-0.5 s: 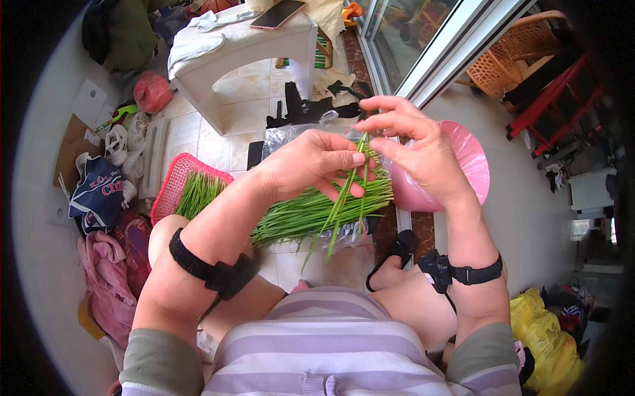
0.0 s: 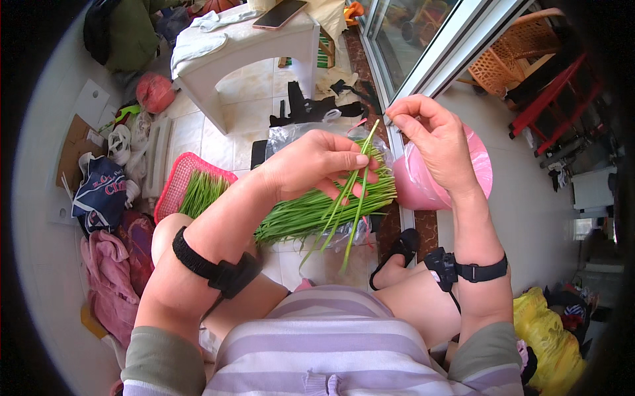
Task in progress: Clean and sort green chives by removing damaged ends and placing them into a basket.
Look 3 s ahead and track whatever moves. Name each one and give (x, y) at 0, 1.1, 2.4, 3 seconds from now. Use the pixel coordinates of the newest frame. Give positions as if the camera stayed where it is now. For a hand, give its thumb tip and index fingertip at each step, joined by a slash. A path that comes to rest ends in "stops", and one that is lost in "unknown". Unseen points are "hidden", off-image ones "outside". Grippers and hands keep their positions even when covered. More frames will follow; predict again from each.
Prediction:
left hand: (365, 157)/(371, 164) (378, 163)/(371, 173) (375, 160)/(375, 174) (376, 166)/(372, 178)
right hand: (401, 114)/(393, 111) (379, 129)/(379, 134) (397, 118)/(390, 126) (417, 121)/(418, 126)

